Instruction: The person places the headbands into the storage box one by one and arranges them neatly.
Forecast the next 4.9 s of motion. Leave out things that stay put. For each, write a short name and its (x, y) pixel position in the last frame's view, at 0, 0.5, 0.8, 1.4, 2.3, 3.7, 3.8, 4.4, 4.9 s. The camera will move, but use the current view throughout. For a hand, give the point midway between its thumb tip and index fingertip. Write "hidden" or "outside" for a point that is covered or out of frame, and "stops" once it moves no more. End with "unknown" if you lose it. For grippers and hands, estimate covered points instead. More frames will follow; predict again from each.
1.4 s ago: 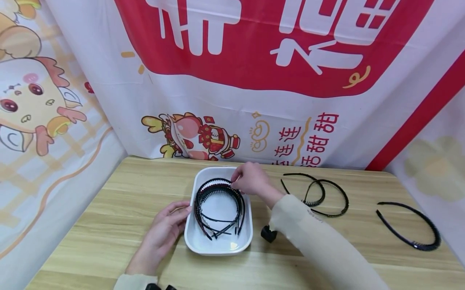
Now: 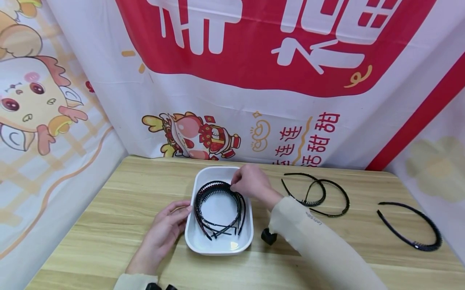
right hand: (228, 188) (229, 187) (229, 187) (230, 184) (266, 183) (335, 206) (336, 206) (338, 207) (338, 209)

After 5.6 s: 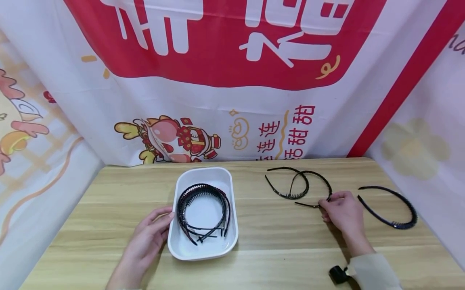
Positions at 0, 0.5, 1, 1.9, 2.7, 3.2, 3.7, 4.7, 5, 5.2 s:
black toothed headband: (312, 188) (314, 190) (315, 188) (314, 187) (311, 183) (306, 182) (301, 180) (244, 191) (225, 194) (215, 198)
right hand: (322, 199) (325, 200) (328, 196) (327, 197) (323, 193) (318, 190) (315, 189) (261, 191) (242, 189) (231, 187)

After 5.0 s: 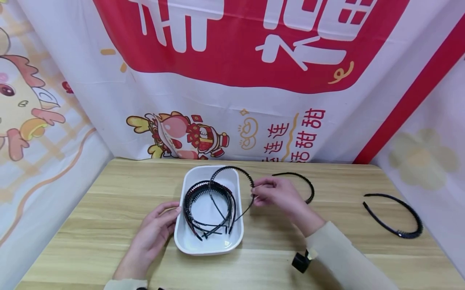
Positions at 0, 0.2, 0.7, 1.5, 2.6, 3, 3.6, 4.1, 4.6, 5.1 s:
black toothed headband: (232, 192) (222, 195) (211, 199) (208, 202) (208, 202) (209, 203) (209, 203) (209, 203) (209, 203) hidden
right hand: (250, 188) (239, 185) (226, 187) (222, 190) (222, 191) (222, 191) (238, 186) (270, 186) (293, 191) (300, 199)

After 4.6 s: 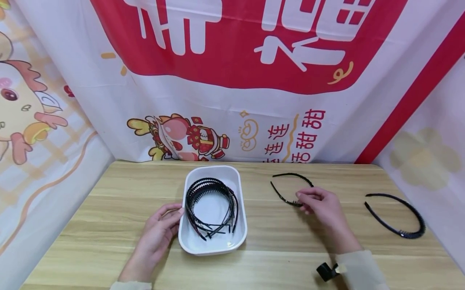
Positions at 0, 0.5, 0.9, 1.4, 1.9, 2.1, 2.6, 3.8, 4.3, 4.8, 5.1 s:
black toothed headband: (294, 188) (294, 188) (294, 188) (294, 189) (293, 189) (292, 189) (291, 191) (288, 195) (284, 199) (272, 198) (261, 195)
right hand: (294, 192) (301, 200) (302, 201) (300, 201) (300, 202) (301, 201) (303, 202) (303, 199) (299, 199) (287, 192) (275, 184)

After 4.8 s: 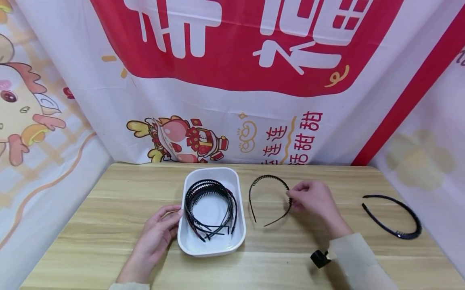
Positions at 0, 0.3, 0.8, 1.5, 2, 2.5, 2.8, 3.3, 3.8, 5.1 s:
black toothed headband: (270, 199) (259, 195) (232, 194) (216, 198) (213, 200) (212, 202) stops
right hand: (285, 193) (274, 185) (246, 181) (230, 182) (225, 183) (221, 182) (220, 181) (218, 179) (212, 178) (210, 179)

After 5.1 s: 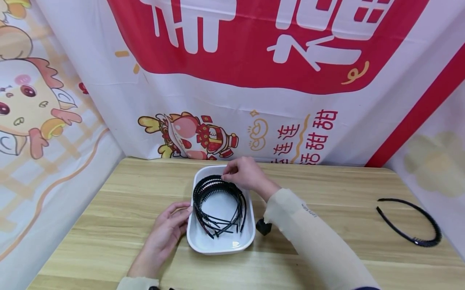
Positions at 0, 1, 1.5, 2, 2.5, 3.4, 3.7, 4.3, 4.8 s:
right hand: (220, 177) (222, 177) (223, 177) (231, 174) (264, 177) (338, 194) (355, 204) (379, 214) (410, 227)

